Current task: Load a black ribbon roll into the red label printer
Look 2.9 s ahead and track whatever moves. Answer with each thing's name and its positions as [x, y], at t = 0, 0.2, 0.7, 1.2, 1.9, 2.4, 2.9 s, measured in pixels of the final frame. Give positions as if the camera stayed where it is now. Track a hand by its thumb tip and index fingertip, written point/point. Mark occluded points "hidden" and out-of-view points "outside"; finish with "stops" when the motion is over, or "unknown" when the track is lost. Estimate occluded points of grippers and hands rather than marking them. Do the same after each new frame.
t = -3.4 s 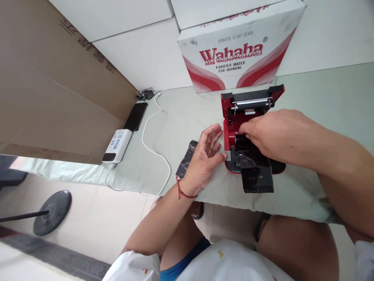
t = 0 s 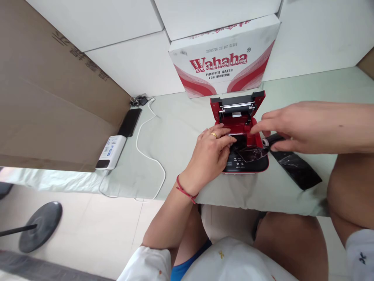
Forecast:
left hand: [226, 142]/[237, 142] [226, 141]/[237, 142] [217, 136]/[225, 136] [215, 141]/[227, 133] [228, 138]/[235, 132] [225, 143]/[237, 135] [237, 180]/[243, 164]

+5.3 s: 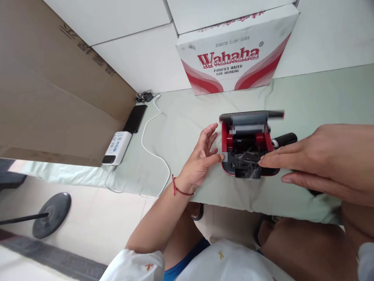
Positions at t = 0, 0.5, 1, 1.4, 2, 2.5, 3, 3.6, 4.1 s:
black ribbon roll with long tail: [285, 140] [285, 140] [285, 140] [285, 146] [285, 144] [286, 146] [265, 148] [246, 142] [244, 142]
black ribbon roll with short tail: [244, 144] [244, 144] [244, 141] [240, 139] [184, 142] [205, 149] stops
left hand: [224, 158]/[217, 126] [249, 185]/[242, 145] [234, 143]/[235, 143] [228, 134]/[235, 129] [156, 124]/[156, 122] [209, 182]/[199, 192] [224, 174]/[214, 186] [237, 177]/[255, 172] [249, 185]/[265, 183]

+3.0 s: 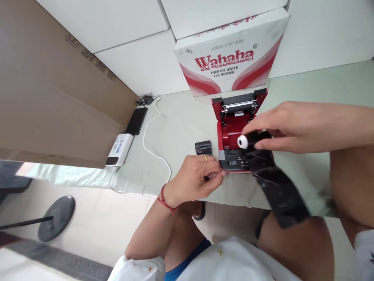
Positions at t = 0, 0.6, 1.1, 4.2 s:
black ribbon roll with long tail: [255, 142] [241, 139] [239, 139] [240, 143]
left hand: [221, 171]/[212, 183] [234, 173]/[250, 167] [245, 180]/[260, 178] [224, 157]/[214, 134]
right hand: [256, 144]/[251, 144] [239, 135]/[232, 137] [237, 136]/[232, 134] unknown

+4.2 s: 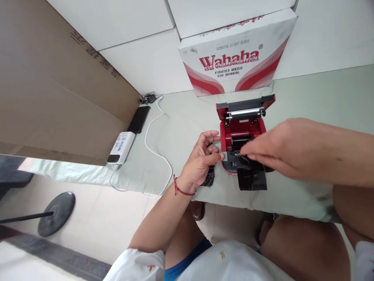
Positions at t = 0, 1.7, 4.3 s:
black ribbon roll with short tail: [209, 150] [190, 149] [249, 160]
left hand: [227, 157]/[217, 135] [195, 152]/[198, 143] [241, 188]/[252, 185]

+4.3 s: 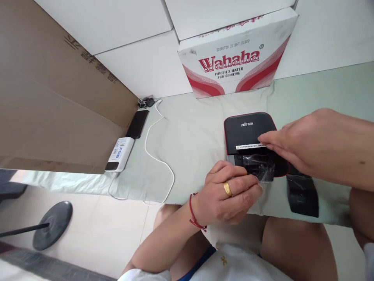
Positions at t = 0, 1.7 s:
black ribbon roll with short tail: [257, 164] [248, 147]
left hand: [252, 195]/[264, 192] [228, 162]/[221, 127]
right hand: [276, 150]/[275, 151] [261, 157]/[253, 159]

